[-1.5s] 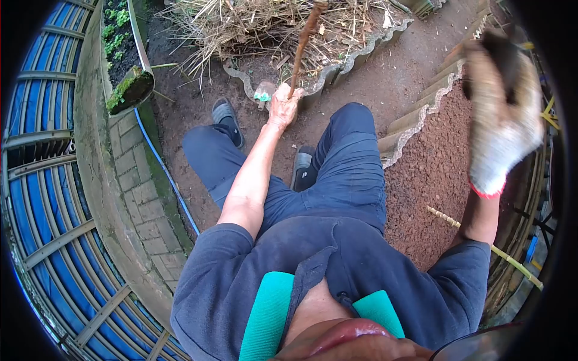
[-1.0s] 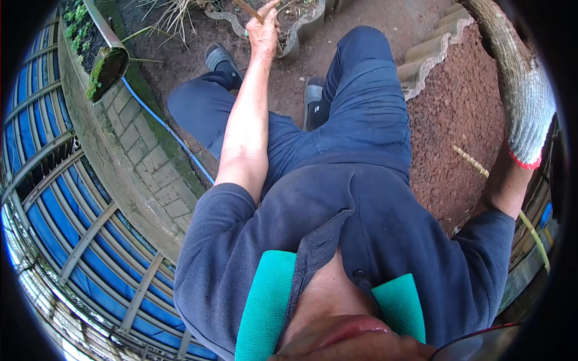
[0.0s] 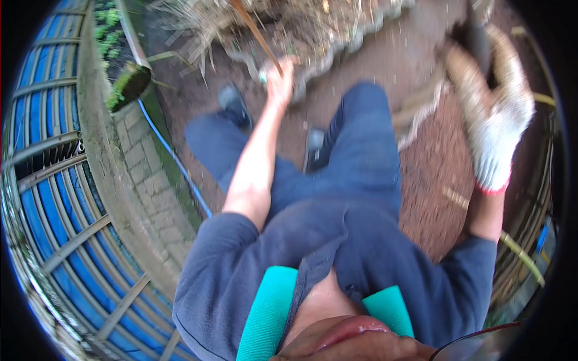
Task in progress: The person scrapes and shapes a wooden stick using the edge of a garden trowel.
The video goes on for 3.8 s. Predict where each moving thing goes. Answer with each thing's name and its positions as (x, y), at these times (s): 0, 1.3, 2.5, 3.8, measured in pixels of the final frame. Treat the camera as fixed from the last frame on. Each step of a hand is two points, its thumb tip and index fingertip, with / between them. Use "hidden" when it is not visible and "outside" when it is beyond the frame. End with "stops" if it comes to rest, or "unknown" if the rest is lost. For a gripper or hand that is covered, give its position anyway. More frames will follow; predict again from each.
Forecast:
wooden stick: (259, 38) (294, 42) (305, 30) (337, 100)
metal garden trowel blade with dark handle: (474, 27) outside (348, 28) (366, 76)
left hand: (292, 65)/(295, 62) (298, 72)/(297, 68) (299, 72)/(294, 68) (329, 84)/(336, 68)
right hand: (449, 56)/(459, 26) (424, 21)/outside (407, 57)/(415, 34) (379, 124)/(365, 113)

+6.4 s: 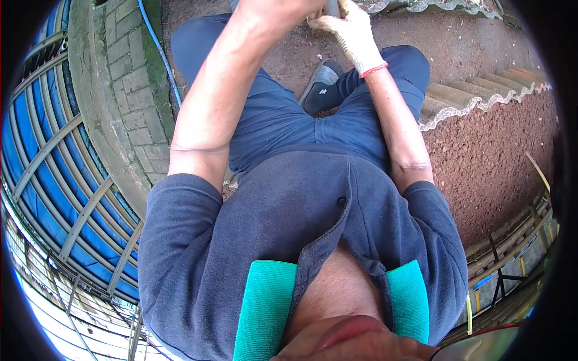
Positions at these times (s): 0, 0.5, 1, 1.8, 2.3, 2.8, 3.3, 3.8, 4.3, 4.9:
wooden stick: hidden (296, 50) (337, 42) (349, 36) (346, 41) (330, 19) (303, 30) (261, 21) (266, 37) (280, 88)
metal garden trowel blade with dark handle: hidden (345, 11) (384, 61) (435, 83) (523, 149) (466, 113) (428, 88) (346, 24) (360, 31) (374, 60)

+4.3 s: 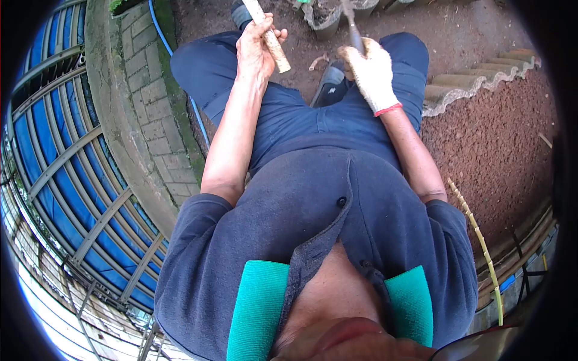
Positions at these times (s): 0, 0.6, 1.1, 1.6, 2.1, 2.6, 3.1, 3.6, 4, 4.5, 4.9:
wooden stick: (267, 34) (283, 74) (296, 73) (300, 72) (339, 35) (348, 32) (347, 30) (350, 28) (347, 29) stops
metal garden trowel blade with dark handle: (351, 20) (369, 45) (371, 45) (383, 39) (413, 18) (370, 20) (384, 22) (399, 24) (418, 23) (448, 22) (367, 28)
left hand: (266, 21)/(267, 15) (297, 75)/(288, 66) (312, 75)/(306, 67) (324, 74)/(319, 69) (346, 39)/(343, 33) (351, 36)/(354, 33) (351, 38)/(358, 38) (352, 40)/(358, 40) (349, 39)/(356, 39) stops
right hand: (343, 49)/(352, 51) (357, 60)/(362, 65) (357, 60)/(365, 61) (367, 66)/(381, 53) (391, 86)/(403, 64) (387, 87)/(394, 83) (406, 89)/(408, 79) (392, 69)/(404, 67) (430, 60)/(440, 49) (406, 57)/(424, 40) (367, 72)/(385, 55)

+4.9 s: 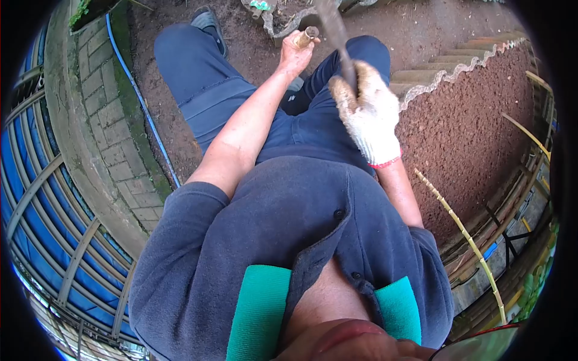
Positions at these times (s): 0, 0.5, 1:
metal garden trowel blade with dark handle: (338, 38) (325, 32) (335, 20)
right hand: (337, 82)/(355, 64) (332, 75)/(343, 52) (337, 65)/(346, 46)

